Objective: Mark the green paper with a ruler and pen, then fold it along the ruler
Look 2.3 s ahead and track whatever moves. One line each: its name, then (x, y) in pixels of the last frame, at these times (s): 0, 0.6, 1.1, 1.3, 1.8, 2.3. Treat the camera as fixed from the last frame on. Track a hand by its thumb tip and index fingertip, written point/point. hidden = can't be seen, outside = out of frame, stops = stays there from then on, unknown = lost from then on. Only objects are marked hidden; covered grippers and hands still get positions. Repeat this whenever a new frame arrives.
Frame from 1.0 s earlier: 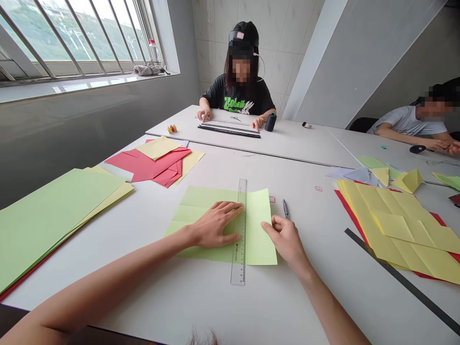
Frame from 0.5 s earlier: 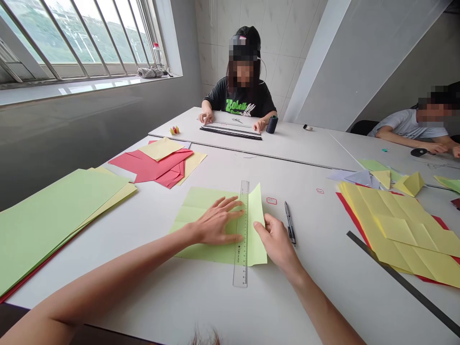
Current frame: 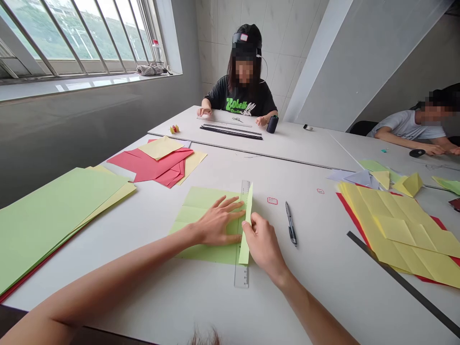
left hand: (243, 239)/(248, 216) (241, 239)/(247, 219) (242, 239)/(245, 218) (242, 239)/(242, 220) (244, 240)/(236, 226) (243, 240)/(236, 226)
right hand: (246, 224)/(255, 231) (255, 221)/(253, 221) (256, 219)/(256, 217) (254, 215)/(255, 213) (255, 208)/(255, 208) (256, 211)/(253, 211)

